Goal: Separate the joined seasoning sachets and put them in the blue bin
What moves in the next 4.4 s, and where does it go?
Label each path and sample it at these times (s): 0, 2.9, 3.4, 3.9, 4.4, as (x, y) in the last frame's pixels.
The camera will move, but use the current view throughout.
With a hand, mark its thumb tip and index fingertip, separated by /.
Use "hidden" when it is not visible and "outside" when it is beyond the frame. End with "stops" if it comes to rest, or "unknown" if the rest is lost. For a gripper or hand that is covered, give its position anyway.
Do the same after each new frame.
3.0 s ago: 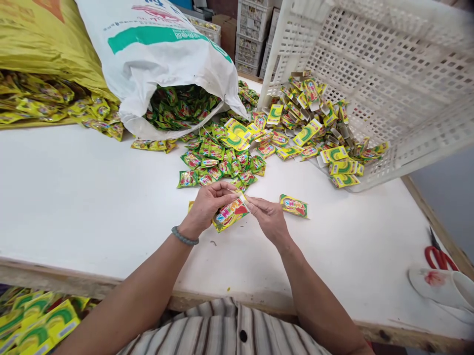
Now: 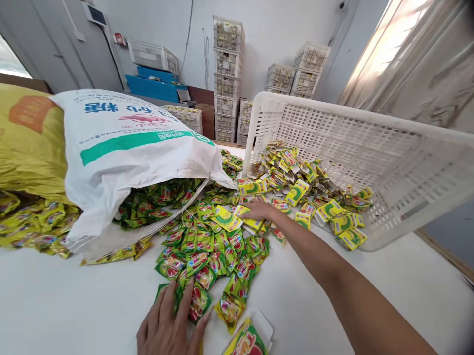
yellow-green watermelon-print carton: (248, 338) (248, 338) (248, 338) (248, 338) outside
small yellow sachet: (230, 310) (230, 310) (230, 310) (234, 324) (288, 318)
bunch of yellow sachets: (118, 253) (125, 301) outside outside outside
bunch of yellow-green cartons: (243, 217) (312, 254) stops
left hand: (199, 310)/(190, 282) (135, 271)/(133, 250) (153, 326)/(149, 292) (237, 333)/(232, 339) outside/(261, 344)
right hand: (238, 217)/(242, 205) (285, 334)/(279, 304) (282, 339)/(273, 325) (253, 339)/(248, 312) (283, 322)/(284, 315)

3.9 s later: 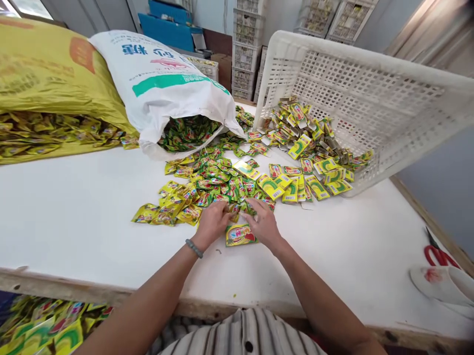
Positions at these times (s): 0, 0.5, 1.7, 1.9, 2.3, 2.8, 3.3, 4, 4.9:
yellow-green watermelon-print carton: (241, 235) (246, 235) (242, 230) (240, 230) (237, 229) (225, 220) (227, 223) (232, 229) (232, 231)
small yellow sachet: (233, 211) (267, 209) (257, 217) (257, 217) (253, 215) hidden hidden hidden hidden
left hand: (235, 212)/(232, 215) (256, 229)/(248, 216) (248, 219)/(241, 218) (248, 224)/(244, 219) (246, 220)/(242, 217) (236, 207)/(228, 203) (237, 212)/(229, 208) (242, 215)/(239, 214) (244, 221)/(244, 215)
right hand: (243, 212)/(242, 202) (262, 203)/(264, 206) (256, 210)/(259, 213) (256, 210)/(258, 211) (252, 211)/(253, 212) (250, 210)/(255, 204) (258, 210)/(263, 214) (256, 208)/(257, 205) (251, 215)/(247, 212)

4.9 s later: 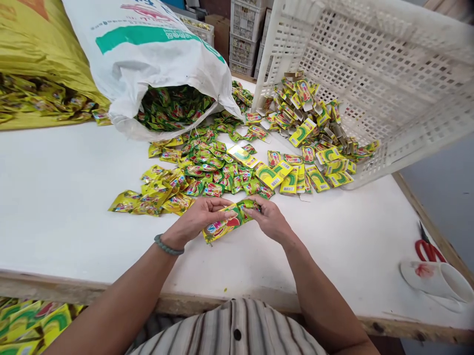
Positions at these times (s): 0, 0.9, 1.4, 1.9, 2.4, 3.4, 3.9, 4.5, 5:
yellow-green watermelon-print carton: (224, 224) (227, 221) (227, 210) (229, 212) (229, 221) (223, 220) (229, 247) (229, 268) (229, 268)
yellow-green watermelon-print carton: (268, 177) (268, 177) (268, 177) (268, 177) (268, 177) (268, 177) (265, 174) (219, 191) (222, 205)
left hand: (236, 216)/(238, 208) (238, 211)/(236, 204) (233, 194)/(227, 186) (236, 201)/(231, 190) (238, 202)/(232, 196) (232, 200)/(228, 194) (247, 235)/(248, 221) (228, 190)/(229, 188) (231, 198)/(224, 191)
right hand: (245, 208)/(241, 204) (245, 209)/(248, 185) (246, 201)/(246, 194) (238, 206)/(242, 190) (242, 206)/(238, 196) (235, 210)/(232, 201) (260, 187)/(259, 180) (242, 198)/(243, 190) (261, 202)/(256, 190)

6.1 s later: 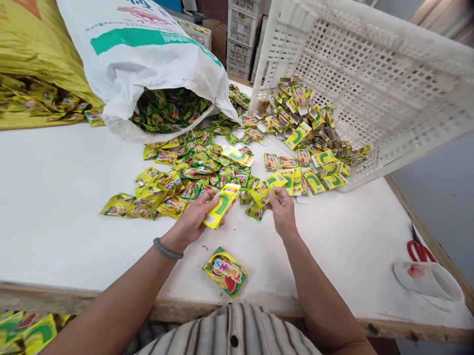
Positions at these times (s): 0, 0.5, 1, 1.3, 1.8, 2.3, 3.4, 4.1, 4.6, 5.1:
yellow-green watermelon-print carton: (221, 206) (234, 205) (222, 205) (227, 226) (225, 222) (223, 231) (226, 224) (224, 226) stops
small yellow sachet: (261, 195) (252, 199) (254, 196) (251, 210) (240, 206) hidden hidden hidden hidden hidden
small green sachet: (256, 210) (256, 210) (256, 210) (256, 210) (257, 209) (247, 216) (244, 203) hidden hidden hidden
left hand: (226, 198)/(224, 195) (240, 208)/(234, 192) (230, 207)/(229, 202) (239, 213)/(238, 217) (235, 209)/(230, 209) (237, 216)/(235, 215) (239, 210)/(236, 205) (238, 209)/(238, 201) (236, 205)/(233, 197) (234, 206)/(224, 198)
right hand: (266, 193)/(269, 195) (245, 202)/(248, 199) (260, 196)/(260, 194) (252, 206)/(249, 209) (256, 205)/(262, 206) (249, 210)/(247, 211) (245, 208)/(253, 203) (236, 210)/(239, 200) (236, 211)/(236, 214) (238, 210)/(233, 209)

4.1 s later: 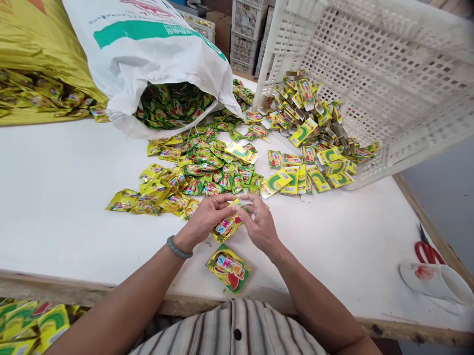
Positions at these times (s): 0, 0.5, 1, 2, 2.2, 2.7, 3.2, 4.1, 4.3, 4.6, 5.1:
yellow-green watermelon-print carton: (228, 223) (229, 218) (227, 220) (224, 223) (224, 225) (224, 273) stops
small yellow sachet: hidden hidden hidden hidden hidden (201, 215) (217, 218) (232, 217) (234, 228) (235, 227) hidden
small green sachet: hidden hidden hidden (251, 192) (251, 192) (246, 196) (253, 203) (241, 218) (241, 218) (242, 215) (268, 193)
left hand: (242, 207)/(242, 198) (240, 203)/(236, 194) (238, 203)/(228, 195) (236, 202)/(228, 194) (235, 207)/(228, 198) (213, 205)/(203, 206) (217, 216)/(211, 208) (240, 204)/(238, 211) (244, 211)/(241, 213) (246, 210)/(240, 203) (244, 200)/(238, 195)
right hand: (240, 207)/(243, 198) (240, 208)/(240, 212) (242, 207)/(236, 207) (235, 212)/(231, 201) (241, 208)/(232, 204) (244, 207)/(243, 195) (253, 200)/(253, 195) (237, 219)/(244, 201) (237, 218)/(245, 197) (234, 219)/(239, 212) (266, 188)/(268, 184)

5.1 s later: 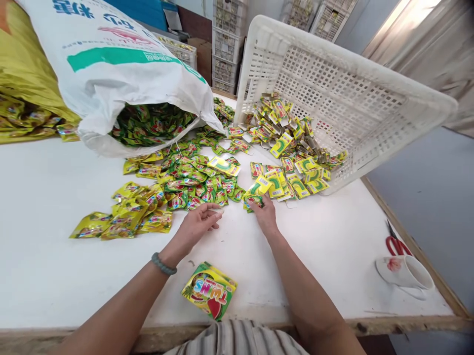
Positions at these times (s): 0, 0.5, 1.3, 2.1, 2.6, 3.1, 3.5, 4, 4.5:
yellow-green watermelon-print carton: (258, 189) (210, 228) (214, 232) (211, 235) (214, 231) (212, 226) (210, 231) (208, 234) (209, 237)
small green sachet: (252, 204) (248, 207) (239, 214) (233, 213) hidden hidden hidden hidden hidden
left hand: (227, 213)/(221, 209) (218, 215)/(217, 214) (228, 227)/(228, 221) (227, 230)/(229, 221) (228, 225)/(228, 219) (223, 216)/(219, 204) (221, 216)/(212, 204) (219, 216)/(210, 208) (220, 219)/(213, 209)
right hand: (250, 199)/(251, 195) (234, 218)/(228, 220) (233, 214)/(237, 211) (231, 216)/(236, 213) (227, 218)/(228, 208) (224, 220)/(222, 220) (228, 219)/(223, 213) (225, 221)/(219, 219) (227, 223)/(222, 219)

